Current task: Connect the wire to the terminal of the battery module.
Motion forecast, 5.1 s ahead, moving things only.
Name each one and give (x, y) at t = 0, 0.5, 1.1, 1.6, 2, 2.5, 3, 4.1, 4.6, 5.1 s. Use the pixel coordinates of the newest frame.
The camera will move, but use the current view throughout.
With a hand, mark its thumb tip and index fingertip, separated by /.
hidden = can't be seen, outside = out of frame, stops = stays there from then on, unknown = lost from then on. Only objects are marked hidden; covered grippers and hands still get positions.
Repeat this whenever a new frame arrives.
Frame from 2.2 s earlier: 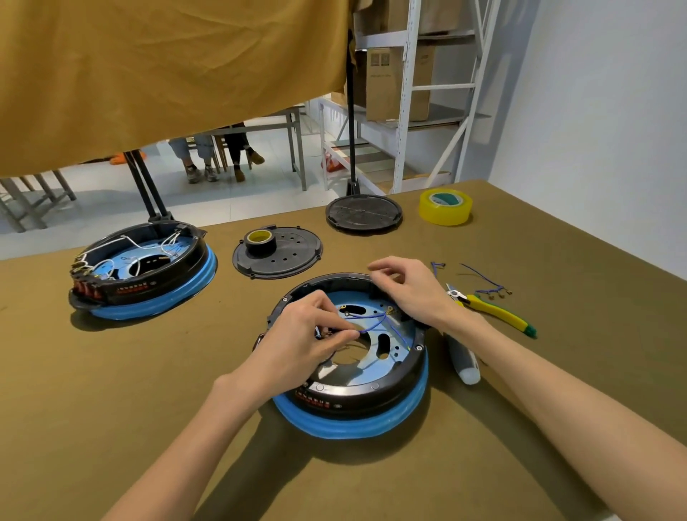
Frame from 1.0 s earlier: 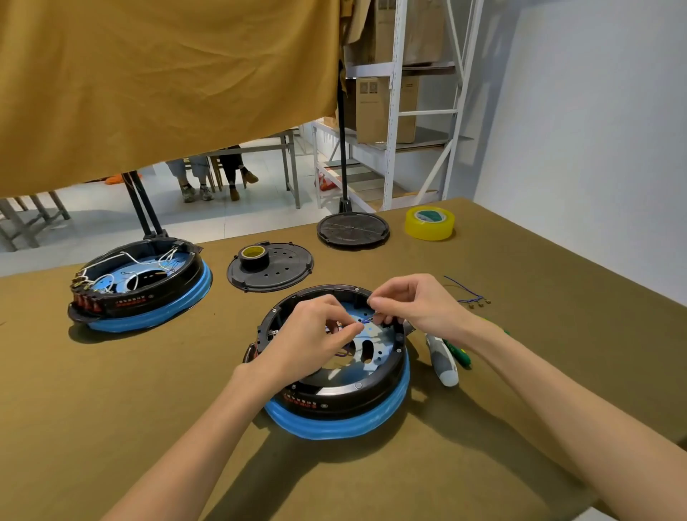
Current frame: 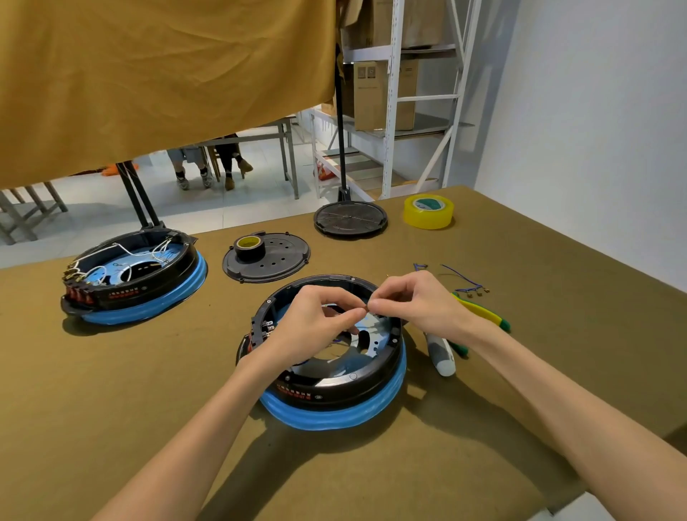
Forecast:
round black and blue housing: (327, 352) (327, 352) (327, 352) (326, 352) (326, 352) (325, 353) (325, 352) (325, 353) (329, 365) (337, 369)
blue wire with brass terminals: (363, 312) (347, 325) (358, 315) (356, 311) (356, 312) (356, 314) (354, 311) (359, 311) (354, 312) (360, 313)
left hand: (363, 310)/(368, 309) (356, 307)/(365, 311) (368, 312)/(365, 311) (371, 318)/(359, 285) (371, 315)/(364, 303) (371, 317)/(365, 304) (369, 315)/(365, 302) (374, 315)/(366, 307) stops
right hand: (369, 300)/(365, 305) (370, 296)/(360, 298) (379, 277)/(363, 280) (384, 277)/(371, 276) (381, 277)/(371, 277) (379, 277)/(371, 278) (378, 276)/(371, 277) (384, 279)/(372, 278) stops

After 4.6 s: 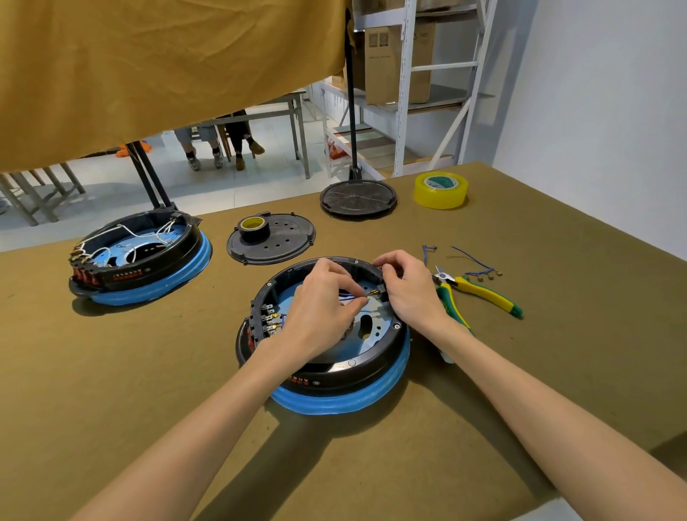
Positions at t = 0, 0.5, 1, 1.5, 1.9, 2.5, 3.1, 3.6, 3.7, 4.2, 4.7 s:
blue wire with brass terminals: (356, 297) (365, 298) (372, 298) (376, 298) (376, 299) (359, 314) (357, 332) (356, 329) (355, 329) (351, 324) (320, 326)
left hand: (366, 297)/(365, 295) (372, 296)/(366, 295) (371, 294)/(366, 293) (375, 291)/(367, 291) (377, 294)/(364, 292) (350, 306)/(342, 297) (377, 305)/(365, 311) (377, 303)/(362, 314) (379, 302)/(364, 312) (381, 300)/(365, 312) (263, 290)/(275, 281)
right hand: (389, 262)/(377, 260) (388, 263)/(377, 262) (395, 283)/(389, 275) (390, 288)/(399, 276) (389, 287)/(397, 277) (390, 287)/(398, 280) (392, 291)/(400, 283) (391, 291)/(397, 282) (390, 290)/(397, 283) (391, 292)/(400, 283) (349, 304)/(348, 298)

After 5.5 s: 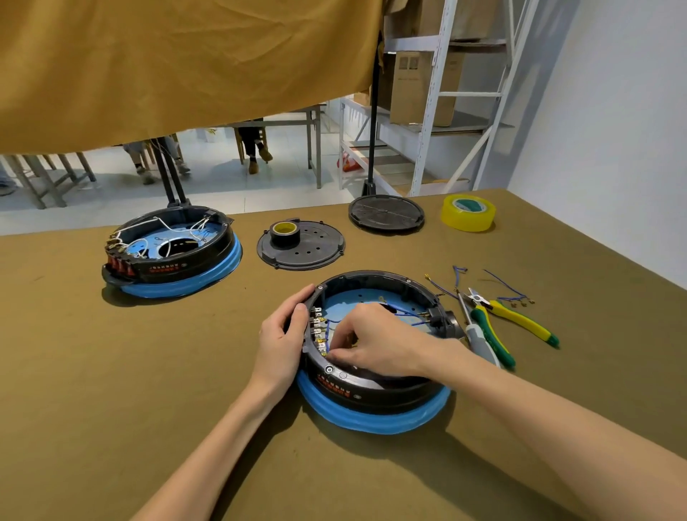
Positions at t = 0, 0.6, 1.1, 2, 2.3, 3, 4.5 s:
round black and blue housing: (374, 371) (386, 356) (395, 364) (396, 357) stops
blue wire with brass terminals: (441, 288) (441, 288) (441, 288) (439, 265) (463, 233) (435, 263) (378, 338)
left hand: (303, 304)/(312, 284) (320, 300)/(328, 288) (334, 297)/(343, 285) (348, 295)/(350, 282) (347, 294)/(350, 283) (347, 295)/(349, 282) (332, 300)/(338, 287)
right hand: (325, 350)/(332, 358) (338, 313)/(338, 315) (355, 310)/(354, 311) (435, 245)/(429, 259) (448, 208)/(443, 207) (421, 257)/(416, 255) (350, 323)/(350, 332)

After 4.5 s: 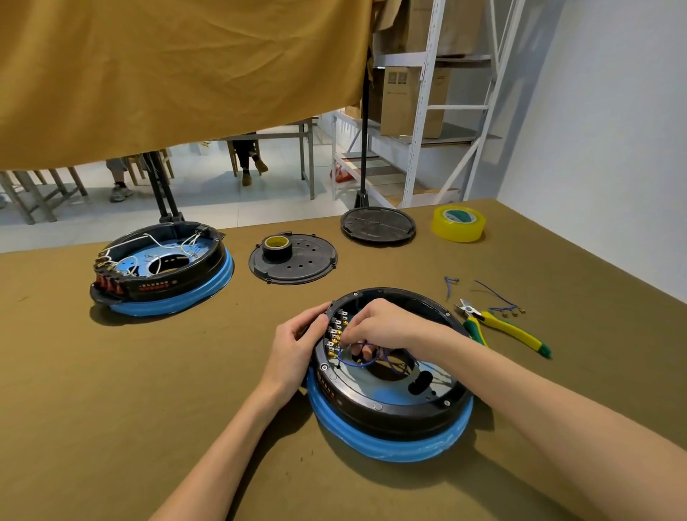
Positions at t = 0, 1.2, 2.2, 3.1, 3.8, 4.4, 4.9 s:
round black and blue housing: (391, 374) (391, 374) (392, 374) (394, 383) (375, 363) (360, 356) (351, 351)
blue wire with brass terminals: (370, 352) (371, 358) (373, 354) hidden (365, 336) stops
blue wire with brass terminals: hidden hidden hidden hidden hidden (456, 305) (424, 286)
left hand: (324, 315)/(329, 301) (324, 316)/(329, 301) (320, 309)/(329, 296) (319, 316)/(324, 294) (318, 315)/(317, 302) (302, 306)/(307, 296) (290, 305)/(294, 296)
right hand: (342, 338)/(342, 347) (338, 355)/(343, 358) (336, 347)/(343, 352) (334, 342)/(336, 347) (417, 280)/(411, 284) (462, 315)/(468, 311) (426, 285)/(427, 288)

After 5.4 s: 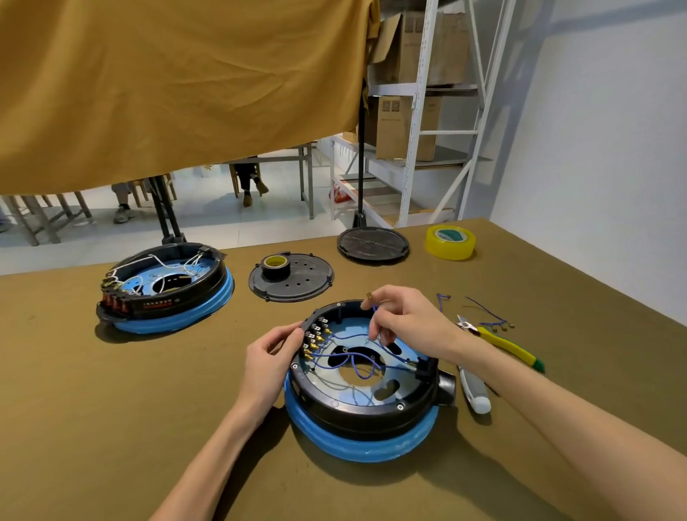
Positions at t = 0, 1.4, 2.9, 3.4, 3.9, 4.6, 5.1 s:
blue wire with brass terminals: (376, 312) (327, 352) (345, 359) (343, 361) stops
right hand: (381, 313)/(366, 309) (322, 337)/(319, 339) (321, 344)/(323, 349) (320, 347)/(319, 349) (320, 347)/(319, 350) (321, 347)/(320, 353) (319, 341)/(319, 346)

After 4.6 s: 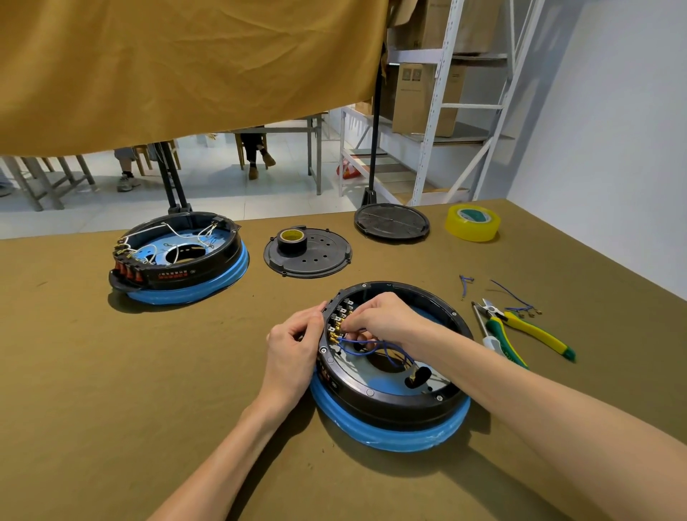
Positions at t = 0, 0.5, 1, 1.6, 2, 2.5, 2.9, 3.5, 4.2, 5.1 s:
blue wire with brass terminals: (367, 343) (364, 343) (345, 338) (371, 323) (371, 323) (371, 323) hidden hidden hidden hidden
short blue wire with brass terminals: (465, 283) (465, 283) (465, 283) (450, 268) (440, 258) (395, 278) (375, 286) (363, 307) (356, 323) (356, 325)
left hand: (317, 313)/(327, 304) (318, 313)/(330, 303) (318, 312)/(330, 301) (324, 305)/(336, 296) (324, 305)/(335, 297) (326, 306)/(336, 296) (344, 292)/(350, 283) (341, 297)/(348, 282) (326, 302)/(333, 294) (328, 303)/(340, 296)
right hand: (345, 326)/(343, 332) (343, 320)/(342, 325) (339, 316)/(349, 323) (454, 282)/(464, 285) (442, 264)/(436, 259) (388, 289)/(396, 261) (370, 299)/(373, 282) (365, 304)/(361, 307) (354, 308)/(353, 309) (351, 308)/(352, 310)

